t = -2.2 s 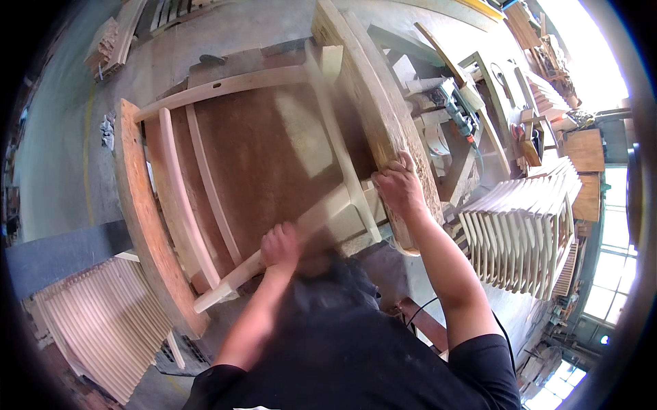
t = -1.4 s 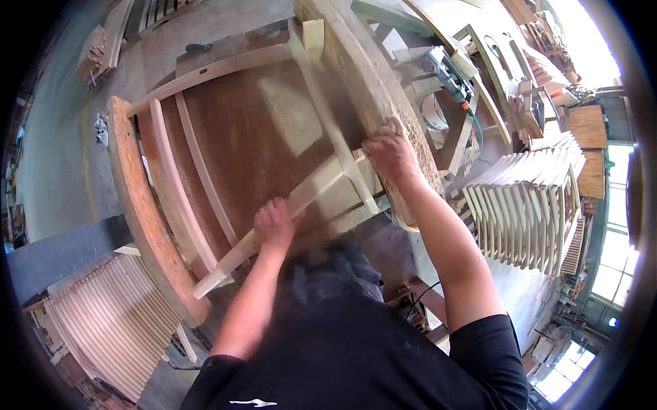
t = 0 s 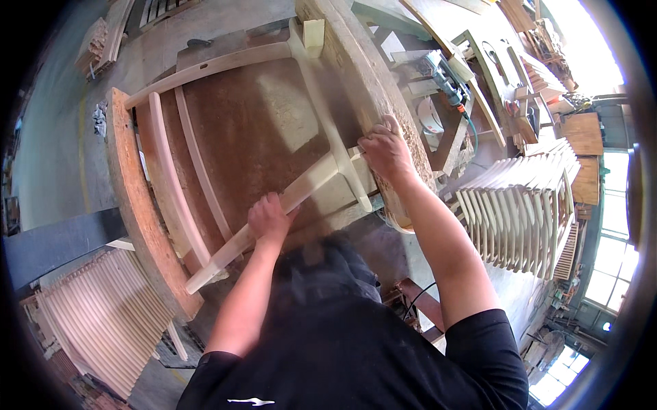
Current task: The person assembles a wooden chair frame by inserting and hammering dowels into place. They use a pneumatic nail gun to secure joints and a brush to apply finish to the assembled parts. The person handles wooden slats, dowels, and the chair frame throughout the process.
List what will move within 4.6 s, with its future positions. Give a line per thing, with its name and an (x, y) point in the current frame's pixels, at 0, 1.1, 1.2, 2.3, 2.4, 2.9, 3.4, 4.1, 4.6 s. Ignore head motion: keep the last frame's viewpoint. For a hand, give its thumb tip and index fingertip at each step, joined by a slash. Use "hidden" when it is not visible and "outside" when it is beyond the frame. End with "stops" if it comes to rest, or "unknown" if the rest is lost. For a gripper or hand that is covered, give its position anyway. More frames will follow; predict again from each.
pneumatic nail gun: (446, 78) (435, 72) (438, 71) (325, 49) (322, 47) (312, 48) (313, 46) stops
left hand: (295, 208)/(276, 200) (304, 168)/(300, 180) (305, 169)/(300, 181) (321, 78)/(316, 73) (319, 76)/(316, 73) (308, 71)/(312, 64) (310, 69)/(315, 66) (311, 65)/(311, 60) (314, 67)/(322, 70)
right hand: (369, 146)/(368, 150) (442, 93)/(443, 68) (444, 90)/(445, 66) (331, 35)/(333, 61) (328, 34)/(329, 59) (316, 34)/(320, 61) (317, 32)/(320, 60) (307, 21)/(316, 49) (317, 27)/(324, 54)

